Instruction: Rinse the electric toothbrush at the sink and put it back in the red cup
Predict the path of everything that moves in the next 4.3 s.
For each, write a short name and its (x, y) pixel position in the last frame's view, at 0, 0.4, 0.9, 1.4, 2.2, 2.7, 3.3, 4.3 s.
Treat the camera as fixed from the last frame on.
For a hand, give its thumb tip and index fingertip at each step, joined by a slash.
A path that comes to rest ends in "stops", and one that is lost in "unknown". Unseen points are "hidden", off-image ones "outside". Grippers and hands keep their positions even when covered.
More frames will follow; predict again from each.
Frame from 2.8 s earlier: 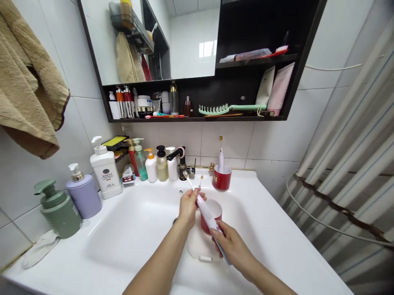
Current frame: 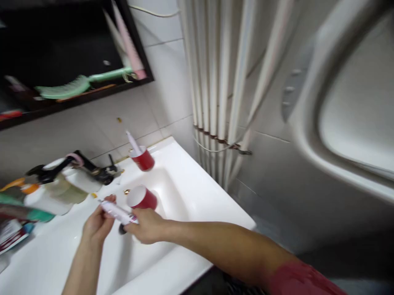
patterned pink-blue electric toothbrush: (123, 216) (121, 225) (122, 225) (123, 225) (122, 224) (120, 223) (120, 220) (114, 179)
white and yellow brush head: (97, 198) (92, 200) (89, 198) (89, 195) (87, 195) (86, 193) (82, 193) (99, 138)
left hand: (108, 204)/(108, 197) (99, 198)/(97, 200) (95, 198)/(94, 200) (98, 196)/(98, 199) (102, 196)/(103, 198) (99, 194)/(102, 197) (96, 195)/(101, 195) (111, 197)/(112, 195)
right hand: (125, 231)/(131, 226) (122, 230)/(126, 234) (117, 229)/(125, 235) (116, 227)/(124, 234) (116, 227)/(123, 235) (114, 227)/(120, 235) (114, 226)/(121, 231) (107, 186)/(112, 184)

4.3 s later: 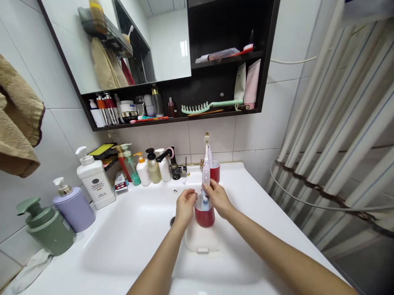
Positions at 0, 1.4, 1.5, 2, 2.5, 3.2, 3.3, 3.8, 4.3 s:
patterned pink-blue electric toothbrush: (206, 180) (235, 159) (235, 159) (231, 161) stops
plain pink-blue electric toothbrush: (211, 158) (211, 158) (211, 158) (208, 182) (204, 197) (202, 224) stops
red cup with gold ornament: (205, 213) (237, 176) stops
red cup with gold ornament: (214, 172) (214, 172) (213, 171) (212, 201) (207, 218) (204, 208) stops
white and yellow brush head: (207, 145) (234, 138) (234, 138) (225, 140) stops
white and yellow brush head: (208, 139) (208, 139) (208, 139) (208, 156) (198, 168) (179, 185) stops
left hand: (196, 194)/(195, 192) (232, 173)/(234, 169) (223, 170)/(222, 164) (210, 202)/(213, 200) (205, 221)/(208, 219) (186, 192)/(188, 194) stops
right hand: (202, 184)/(202, 184) (232, 160)/(231, 159) (234, 159)/(232, 158) (210, 186)/(212, 180) (203, 193)/(202, 191) (198, 219)/(197, 225) (198, 220)/(196, 225) (197, 223)/(194, 225) (198, 222)/(196, 229)

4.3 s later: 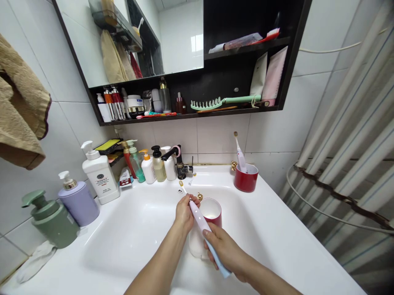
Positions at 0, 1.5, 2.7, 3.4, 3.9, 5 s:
plain pink-blue electric toothbrush: (206, 230) (222, 211) (218, 218) (208, 234) stops
white and yellow brush head: (193, 178) (193, 178) (158, 252) (180, 180) (186, 183) (182, 183)
white and yellow brush head: (183, 188) (195, 175) (199, 178) stops
left hand: (190, 195)/(192, 197) (194, 178)/(192, 177) (166, 232)/(166, 225) (183, 186)/(185, 185) (187, 188)/(190, 183) (190, 189)/(190, 190)
right hand: (205, 229)/(202, 236) (219, 207)/(213, 207) (215, 215)/(209, 213) (205, 230)/(200, 224) (205, 230)/(199, 231) (204, 236)/(199, 226)

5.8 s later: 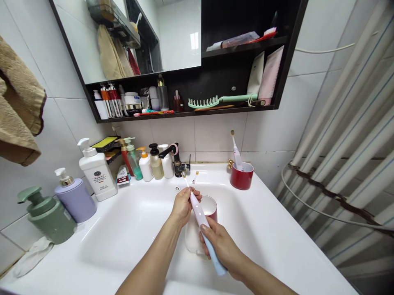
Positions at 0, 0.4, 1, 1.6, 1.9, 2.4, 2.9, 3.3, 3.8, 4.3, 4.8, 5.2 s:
patterned pink-blue electric toothbrush: (238, 161) (238, 161) (238, 161) (238, 161) (238, 161) (238, 161) (238, 161) (238, 161) (239, 161) (245, 183) (194, 194) (188, 200)
plain pink-blue electric toothbrush: (205, 229) (204, 229) (209, 208) (207, 198) (216, 168) (220, 156) (214, 156) stops
red cup with gold ornament: (242, 175) (242, 175) (242, 175) (242, 175) (242, 175) (242, 175) (242, 175) (241, 176) (241, 177) (239, 205) (206, 216) (205, 212)
red cup with gold ornament: (209, 210) (209, 210) (209, 210) (210, 219) (217, 186) (219, 173) stops
white and yellow brush head: (186, 179) (189, 177) (209, 160) (205, 168) (215, 142) (218, 136) (212, 136) stops
white and yellow brush head: (233, 138) (233, 138) (233, 138) (233, 138) (233, 138) (233, 138) (233, 138) (233, 138) (233, 137) (244, 149) (185, 166) (164, 160)
left hand: (192, 187)/(193, 190) (195, 187)/(196, 190) (199, 189)/(201, 191) (207, 220)/(210, 222) (215, 188)/(217, 189) (219, 173)/(222, 172) (233, 159)/(208, 133) (200, 149)/(220, 174) (198, 183)/(206, 202) (219, 196)/(216, 193) (197, 189)/(194, 185) (183, 180)/(180, 180)
right hand: (201, 222)/(197, 225) (201, 222)/(197, 226) (206, 197)/(202, 200) (205, 193)/(203, 198) (218, 172)/(218, 170) (222, 168)/(224, 164) (237, 158)/(252, 132) (255, 152)/(240, 172) (235, 171)/(239, 170) (237, 205)/(241, 207) (204, 221)/(206, 223) (208, 217)/(205, 205)

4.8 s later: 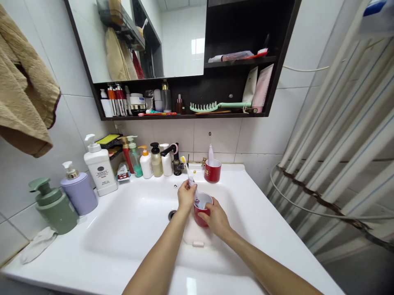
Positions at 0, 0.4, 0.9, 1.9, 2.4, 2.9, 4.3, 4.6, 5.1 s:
patterned pink-blue electric toothbrush: (193, 189) (189, 193) (206, 213) (201, 214) (200, 219) (207, 207) (202, 214) stops
white and yellow brush head: (185, 164) (167, 158) (188, 174) (181, 179) (189, 176) (195, 173) stops
white and yellow brush head: (194, 174) (194, 174) (194, 174) (194, 174) (194, 174) (194, 174) (179, 178) (182, 177) (182, 175)
left hand: (196, 184)/(194, 181) (185, 175)/(181, 175) (194, 183)/(195, 184) (187, 185)/(188, 186) (182, 181)/(183, 183) (199, 174)/(199, 177) (187, 182)/(186, 183) stops
right hand: (202, 213)/(203, 215) (206, 209)/(203, 199) (205, 214)/(203, 220) (201, 217)/(198, 219) (202, 225)/(201, 229) (206, 214)/(203, 211) (202, 221)/(199, 223) stops

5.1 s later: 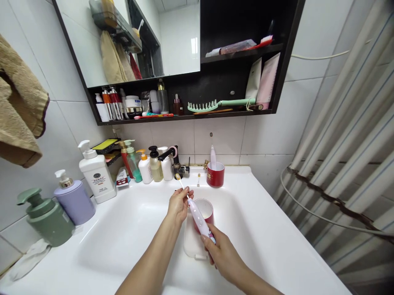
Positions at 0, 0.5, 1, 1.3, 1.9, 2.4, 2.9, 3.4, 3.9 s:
patterned pink-blue electric toothbrush: (203, 226) (205, 224) (205, 225) (206, 225) (207, 186) (205, 200) (252, 172) (246, 163) (244, 166)
plain pink-blue electric toothbrush: (213, 160) (213, 160) (213, 160) (213, 160) (213, 160) (213, 160) (213, 160) (213, 160) (208, 188)
red cup with gold ornament: (205, 214) (205, 214) (205, 214) (205, 214) (205, 214) (209, 226) (252, 193) (243, 180) (246, 182)
red cup with gold ornament: (215, 175) (215, 175) (215, 175) (215, 175) (215, 175) (215, 175) (215, 175) (219, 174) (212, 207)
white and yellow brush head: (212, 138) (212, 138) (212, 138) (212, 138) (212, 138) (212, 138) (212, 138) (212, 138) (207, 159)
white and yellow brush head: (180, 181) (186, 182) (186, 180) (187, 180) (219, 150) (200, 170) (251, 144) (244, 140) (241, 142)
left hand: (188, 189)/(186, 190) (195, 189)/(194, 192) (194, 187)/(196, 193) (195, 188)/(197, 194) (196, 200)/(196, 197) (206, 227)/(211, 227) (251, 192)/(255, 193) (224, 174)/(223, 168) (209, 209)/(212, 207)
right hand: (203, 234)/(200, 234) (203, 231)/(201, 230) (202, 227)/(200, 229) (201, 226)/(201, 231) (204, 184)/(204, 184) (203, 198)/(203, 206) (248, 170)/(248, 175) (245, 162)/(245, 161) (211, 188)/(212, 183)

